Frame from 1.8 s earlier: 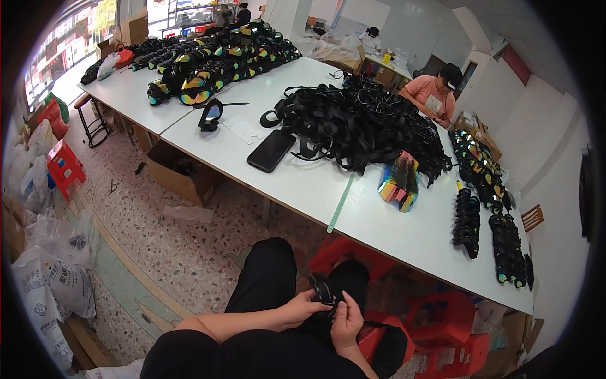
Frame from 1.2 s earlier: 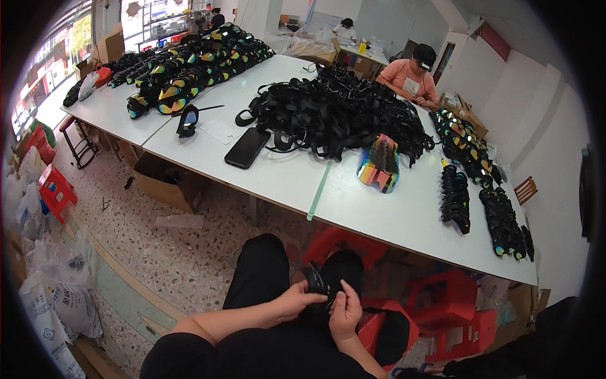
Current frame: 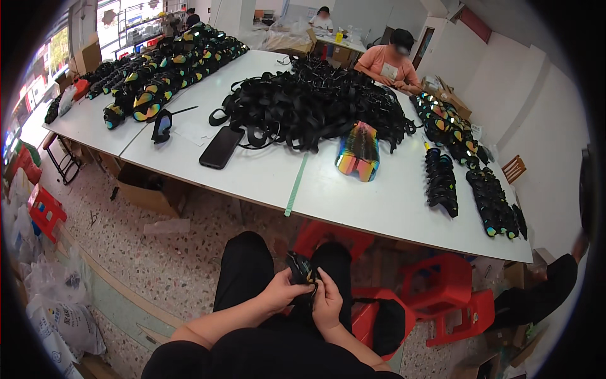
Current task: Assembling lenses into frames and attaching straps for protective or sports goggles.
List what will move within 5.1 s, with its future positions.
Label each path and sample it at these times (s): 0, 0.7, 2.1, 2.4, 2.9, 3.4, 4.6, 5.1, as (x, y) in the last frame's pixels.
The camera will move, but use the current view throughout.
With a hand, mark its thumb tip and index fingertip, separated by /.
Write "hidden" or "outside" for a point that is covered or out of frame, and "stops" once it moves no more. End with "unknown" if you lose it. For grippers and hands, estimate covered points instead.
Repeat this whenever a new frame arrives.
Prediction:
black goggles with mirrored lens: (302, 272) (289, 262) (328, 290) (325, 293) (327, 302) (329, 303) (333, 305) (335, 303)
left hand: (310, 287)/(311, 273) (298, 269)/(296, 260) (326, 285)/(322, 267) (330, 292)/(325, 280) (332, 300)/(325, 287) (333, 305)/(331, 293) (331, 294)/(329, 295) (328, 299)/(325, 295)
right hand: (318, 282)/(319, 268) (303, 282)/(295, 282) (335, 281)/(331, 278) (328, 279)/(328, 273) (335, 304)/(341, 301) (341, 304)/(341, 297) (344, 300)/(342, 297) (345, 296)/(345, 296)

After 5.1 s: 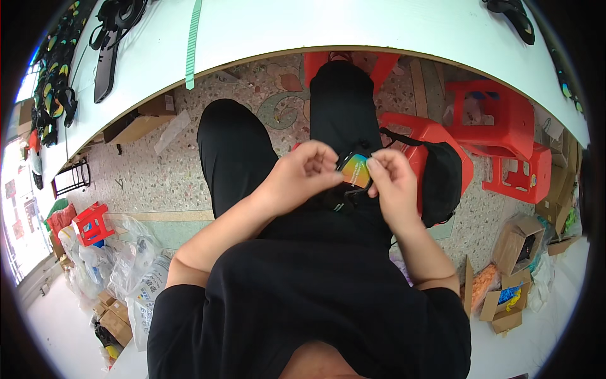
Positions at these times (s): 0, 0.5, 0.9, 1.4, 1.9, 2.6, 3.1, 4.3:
black goggles with mirrored lens: (353, 176) (350, 179) (352, 184) (342, 166) (352, 184) (362, 187) (355, 193) (356, 185)
left hand: (340, 176)/(336, 166) (338, 192)/(323, 189) (347, 186)/(338, 175) (314, 148)/(313, 144) (342, 168)/(343, 154) (364, 175)/(359, 173) (354, 183)/(351, 177) (355, 177)/(349, 169)
right hand: (370, 162)/(371, 159) (348, 190)/(366, 168) (378, 187)/(359, 155) (335, 198)/(370, 157) (370, 165)/(366, 155) (370, 182)/(373, 173) (362, 192)/(359, 176) (362, 186)/(361, 170)

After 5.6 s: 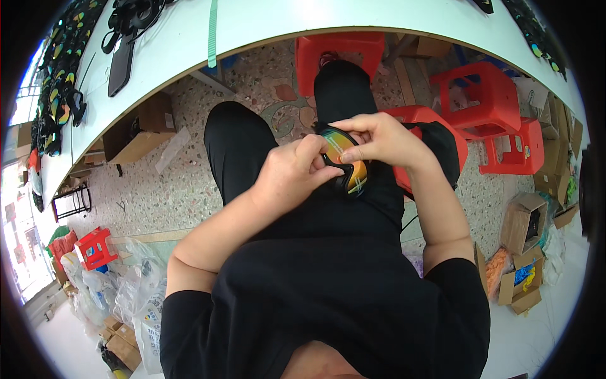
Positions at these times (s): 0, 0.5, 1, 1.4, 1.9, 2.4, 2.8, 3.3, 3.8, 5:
black goggles with mirrored lens: (345, 161) (330, 168) (331, 171) (330, 177) (337, 181) (330, 189) (329, 181) (335, 178) (331, 182) (326, 193)
left hand: (333, 174)/(322, 152) (323, 176)/(316, 152) (330, 179)/(317, 156) (330, 188)/(318, 159) (325, 199)/(320, 168) (317, 184)/(308, 182) (327, 200)/(318, 164) (326, 187)/(323, 163) (328, 187)/(324, 167) (322, 218)/(316, 172)
right hand: (344, 162)/(330, 129) (345, 188)/(349, 168) (348, 185)/(349, 170) (348, 196)/(347, 179) (348, 195)/(345, 169) (330, 205)/(330, 173) (335, 197)/(335, 164) (336, 205)/(333, 167) (332, 203)/(333, 170) (345, 213)/(337, 172)

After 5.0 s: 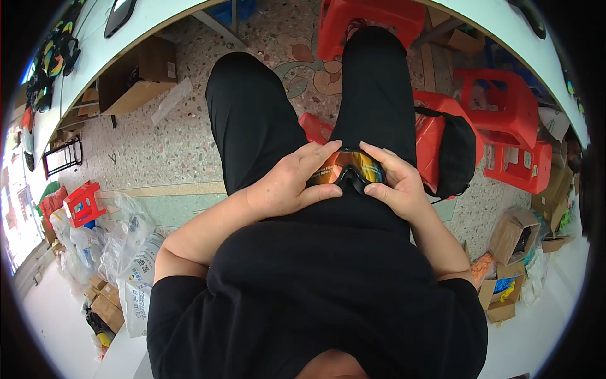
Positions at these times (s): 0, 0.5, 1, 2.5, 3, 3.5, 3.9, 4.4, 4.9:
black goggles with mirrored lens: (347, 169) (348, 164) (345, 156) (363, 153) (369, 135) (434, 123) (535, 35) hidden hidden
left hand: (338, 196)/(339, 143) (341, 189)/(337, 137) (344, 176)/(337, 134) (351, 164)/(354, 134) (364, 152)/(347, 96) (354, 141)/(349, 96) (343, 133)/(342, 114) (352, 132)/(349, 117) (311, 106)/(308, 95)
right hand: (363, 194)/(361, 147) (355, 183)/(363, 142) (358, 176)/(356, 154) (362, 164)/(372, 137) (370, 170)/(403, 121) (462, 140)/(469, 121) (542, 55)/(546, 51) unknown

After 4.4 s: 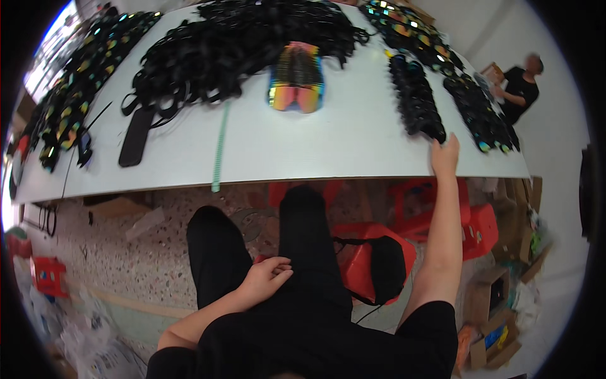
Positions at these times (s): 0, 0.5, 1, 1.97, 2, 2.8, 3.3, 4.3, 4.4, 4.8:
rainbow mirrored lens: (294, 99) (294, 99) (294, 99) (312, 260) (316, 259) (286, 263) (284, 260) (282, 266) (280, 268) (273, 275)
black goggle frame: hidden hidden (157, 102) (254, 244) (261, 247) (264, 251) (271, 248) (266, 266) (263, 268) (262, 274)
left hand: (289, 272)/(287, 261) (254, 259)/(252, 253) (152, 101)/(150, 102) (247, 257)/(238, 245) (253, 263)/(243, 252) (256, 240)/(260, 242) (258, 243)/(262, 242) (265, 274)/(267, 250) (270, 282)/(272, 253) (272, 297)/(276, 256)
right hand: (434, 139)/(452, 132) (305, 105)/(305, 83) (310, 102)/(305, 85) (322, 257)/(299, 239) (328, 254)/(306, 237) (293, 276)/(298, 258) (293, 271)/(298, 254) (290, 277)/(294, 259) (288, 279)/(291, 261) (284, 283)/(290, 267)

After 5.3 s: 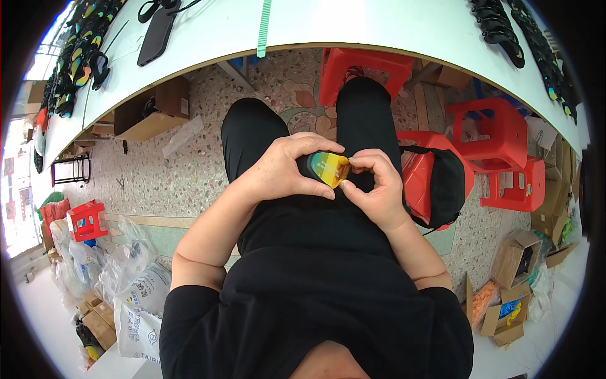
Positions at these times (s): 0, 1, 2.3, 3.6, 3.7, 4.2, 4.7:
black goggle frame: (320, 166) (323, 164) (328, 172) (328, 174) (331, 174) (333, 173) (334, 179)
left hand: (328, 198)/(339, 150) (321, 185)/(323, 136) (318, 196)/(327, 150) (324, 186)/(323, 148) (328, 186)/(323, 152) (322, 181)/(317, 148) (320, 175)/(317, 150)
right hand: (342, 183)/(353, 163) (334, 197)/(350, 151) (351, 166)/(346, 161) (340, 198)/(343, 160) (346, 202)/(344, 156) (387, 159)/(354, 157) (375, 157)/(343, 150)

